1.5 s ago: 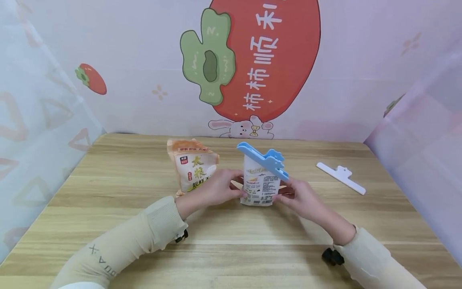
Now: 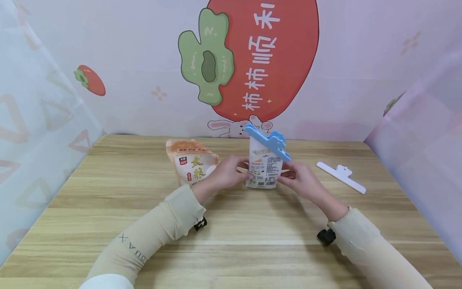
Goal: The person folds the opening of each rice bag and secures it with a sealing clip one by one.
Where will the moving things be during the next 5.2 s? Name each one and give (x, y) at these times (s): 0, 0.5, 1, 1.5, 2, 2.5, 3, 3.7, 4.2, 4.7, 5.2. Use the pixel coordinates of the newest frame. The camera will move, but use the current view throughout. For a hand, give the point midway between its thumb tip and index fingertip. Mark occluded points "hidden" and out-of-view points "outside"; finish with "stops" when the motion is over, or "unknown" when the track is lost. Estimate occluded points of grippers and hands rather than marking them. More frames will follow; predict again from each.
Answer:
left hand: (254, 170) (254, 167) (254, 166) (251, 166) (230, 181) (180, 175) (161, 160) (171, 164) (175, 169) (179, 170) (181, 170)
right hand: (277, 171) (276, 167) (277, 168) (284, 172) (280, 184) (254, 184) (235, 177) (219, 169) (211, 170) stops

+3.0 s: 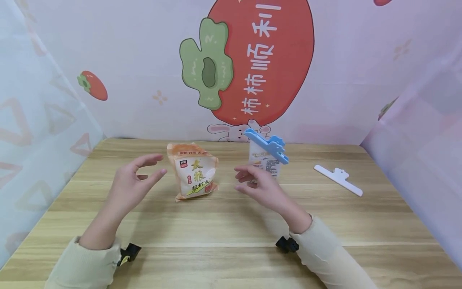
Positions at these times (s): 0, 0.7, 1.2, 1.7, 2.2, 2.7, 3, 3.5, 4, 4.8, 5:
orange and white rice bag: (193, 172) (193, 172) (194, 171) (194, 171) (195, 171) (197, 175) (199, 177) (204, 182) (212, 188) (225, 198) (228, 200)
left hand: (163, 163) (171, 166) (176, 171) (180, 173) (181, 173) (182, 175) (184, 177) (190, 182) (198, 189) (212, 199) (215, 201)
right hand: (235, 179) (219, 172) (211, 173) (209, 173) (209, 175) (211, 177) (213, 180) (218, 186) (225, 193) (240, 201) (244, 200)

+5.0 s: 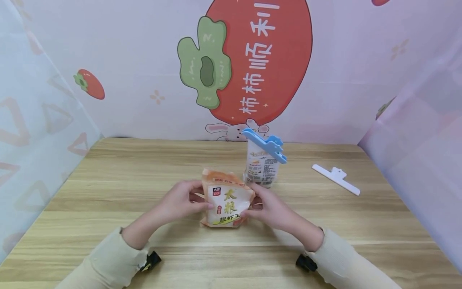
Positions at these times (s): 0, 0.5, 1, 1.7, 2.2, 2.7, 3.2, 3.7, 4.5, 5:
orange and white rice bag: (226, 200) (237, 205) (240, 208) stops
left hand: (213, 201) (224, 206) (226, 202) (240, 185) (242, 186) stops
right hand: (242, 200) (250, 207) (259, 202) (251, 187) (249, 185) (249, 187) stops

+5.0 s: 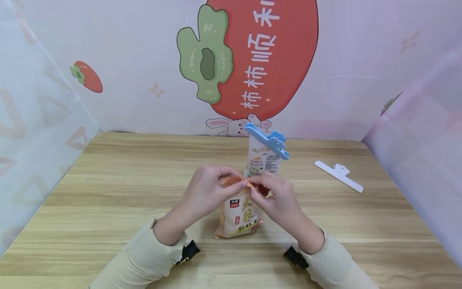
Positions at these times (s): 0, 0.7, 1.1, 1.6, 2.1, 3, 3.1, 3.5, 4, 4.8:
left hand: (246, 185) (245, 186) (249, 188) (247, 188) (249, 190) (246, 189) (246, 189) (244, 188) (240, 185) (235, 183)
right hand: (248, 187) (244, 188) (245, 189) (245, 191) (247, 192) (250, 195) (251, 195) (253, 197) stops

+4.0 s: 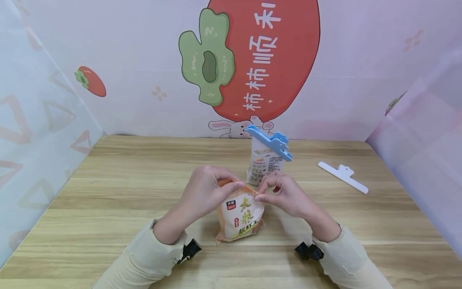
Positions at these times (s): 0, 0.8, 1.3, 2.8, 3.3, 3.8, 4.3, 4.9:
right hand: (258, 200) (258, 202) (259, 202) (288, 182) (304, 172) (326, 164) (343, 161) (346, 159)

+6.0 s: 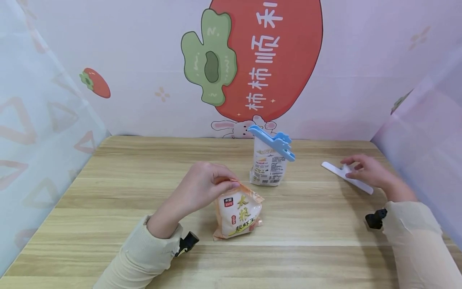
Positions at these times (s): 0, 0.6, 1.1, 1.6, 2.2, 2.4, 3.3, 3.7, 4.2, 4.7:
white sealing clip: (347, 177) (346, 176) (346, 177) (347, 179) (349, 183) (345, 185) (320, 189) (308, 194) (299, 197) (291, 202)
right hand: (346, 170) (347, 172) (345, 176) (345, 174) (345, 176) (341, 178) (320, 189) (309, 193) (300, 196) (294, 202)

